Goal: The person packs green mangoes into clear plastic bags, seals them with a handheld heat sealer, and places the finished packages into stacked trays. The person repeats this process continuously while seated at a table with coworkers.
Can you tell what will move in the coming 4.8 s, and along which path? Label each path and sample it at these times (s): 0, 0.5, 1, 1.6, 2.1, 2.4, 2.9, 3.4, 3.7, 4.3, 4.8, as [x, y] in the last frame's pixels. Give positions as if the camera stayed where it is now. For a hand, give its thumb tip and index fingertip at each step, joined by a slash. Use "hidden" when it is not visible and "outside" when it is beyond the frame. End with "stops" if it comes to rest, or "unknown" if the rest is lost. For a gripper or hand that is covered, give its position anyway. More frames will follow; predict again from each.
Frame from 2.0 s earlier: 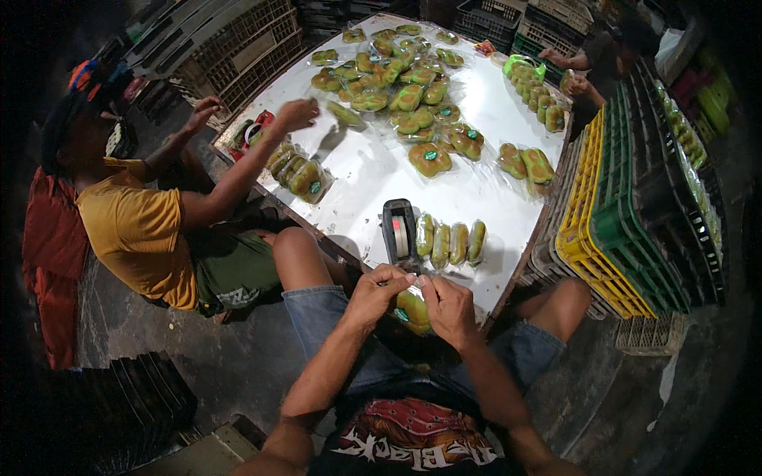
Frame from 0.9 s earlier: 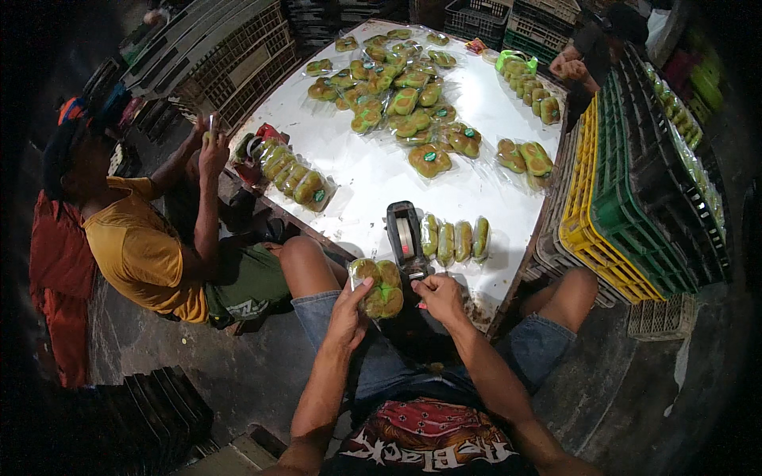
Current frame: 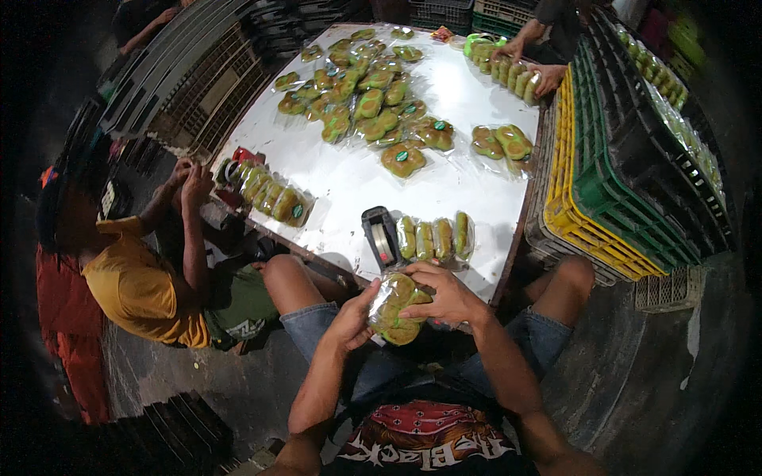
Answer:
clear bag of green fruit: [398, 309] [478, 229] [475, 229] stops
clear bag of green fruit: [402, 158] [411, 156] [447, 207] [437, 343] [411, 307] [408, 308] [410, 313] [413, 327] [397, 315] [357, 296] [394, 293]
left hand: [374, 280]/[395, 286] [429, 179]/[407, 159] [422, 228]/[423, 180] [402, 301]/[418, 296] [376, 268]/[402, 267] [393, 279]/[401, 261] [417, 289]/[411, 288] [404, 290]/[406, 295] [392, 292]/[382, 283] [344, 286]/[358, 279] [402, 312]/[404, 280]
right hand: [407, 302]/[410, 271] [461, 241]/[483, 231] [471, 223]/[470, 217] [419, 292]/[421, 293] [431, 265]/[433, 261] [418, 280]/[424, 253] [434, 268]/[426, 256] [416, 287]/[425, 290] [401, 310]/[404, 298] [393, 286]/[402, 290] [403, 297]/[424, 295]

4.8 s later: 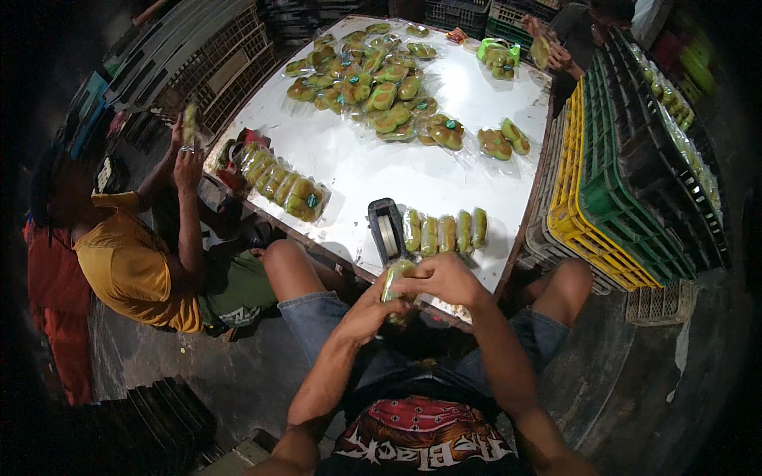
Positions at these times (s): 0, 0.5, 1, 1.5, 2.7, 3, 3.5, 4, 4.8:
clear bag of green fruit: [399, 286] [498, 205] [477, 223] [494, 224] stops
clear bag of green fruit: [444, 132] [444, 132] [419, 132] [441, 246] [418, 311] [439, 319] [420, 300] [422, 302] [416, 316]
left hand: [406, 305]/[409, 273] [389, 213]/[400, 214] [451, 154]/[450, 163] [430, 226]/[426, 206] [428, 314]/[430, 295] [395, 291]/[426, 304] [394, 260]/[421, 265] [420, 283]/[412, 256] [410, 282]/[410, 286]
right hand: [408, 290]/[429, 290] [488, 219]/[512, 209] [472, 229]/[490, 227] [427, 270]/[456, 219] [427, 283]/[436, 268] [426, 284]/[433, 288] [451, 266]/[454, 268] [439, 274]/[419, 270] [429, 280]/[436, 285]

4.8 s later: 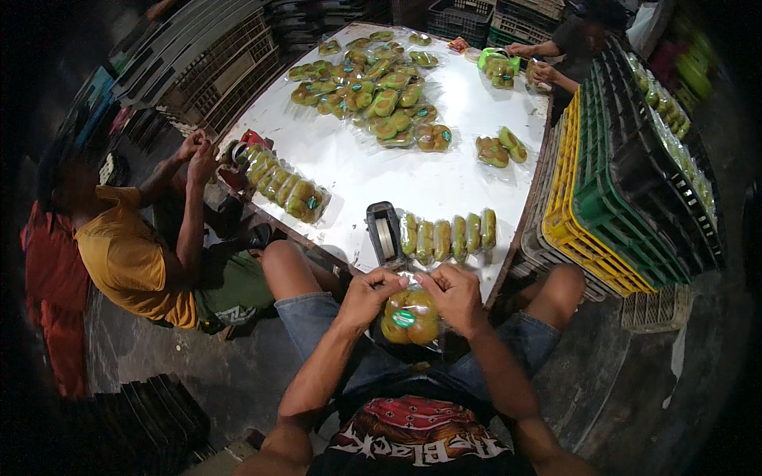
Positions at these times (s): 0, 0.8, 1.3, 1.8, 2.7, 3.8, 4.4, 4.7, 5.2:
clear bag of green fruit: [473, 233] [473, 233] [473, 233] [473, 233] [473, 233] [688, 78] hidden hidden hidden
clear bag of green fruit: [488, 228] [488, 228] [488, 228] [488, 228] [483, 226] [696, 85] hidden hidden hidden
clear bag of green fruit: [410, 315] [390, 305] [366, 280] [387, 285] hidden [704, 92] hidden hidden hidden
clear bag of green fruit: hidden hidden hidden hidden hidden hidden [428, 128] [409, 135] [400, 173]
bunch of sealed fruit packs: [450, 239] [450, 239] [450, 239] [450, 239] [449, 236] [668, 64] hidden hidden hidden
left hand: [404, 283]/[405, 286] [385, 279]/[379, 276] [354, 272]/[359, 262] [396, 296]/[392, 264] [464, 255]/[437, 238] [682, 82]/[657, 59] [439, 166]/[432, 158] [406, 218]/[398, 207] [386, 208]/[346, 184]
right hand: [423, 281]/[431, 286] [398, 304]/[406, 283] [393, 261]/[400, 273] [396, 292]/[410, 298] [467, 231]/[495, 208] [685, 75]/[705, 78] unknown

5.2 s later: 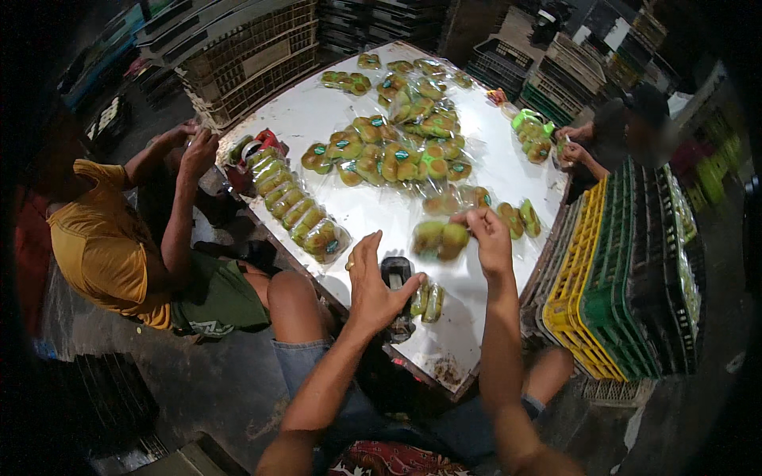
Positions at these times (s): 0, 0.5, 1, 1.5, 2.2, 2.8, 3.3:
clear bag of green fruit: [439, 239] [429, 358] [421, 364] [419, 371] [420, 382] [399, 354] [374, 343]
left hand: [417, 272]/[381, 235] [449, 358]/[445, 337] [414, 332]/[429, 332] [412, 339]/[405, 314] [418, 352]/[414, 348] [388, 347]/[389, 332] [372, 341]/[373, 319]
right hand: [470, 215]/[463, 218] [443, 330]/[450, 316] [448, 334]/[447, 334] [424, 346]/[419, 324] [432, 365]/[434, 357] [405, 355]/[414, 339] [405, 341]/[413, 347]

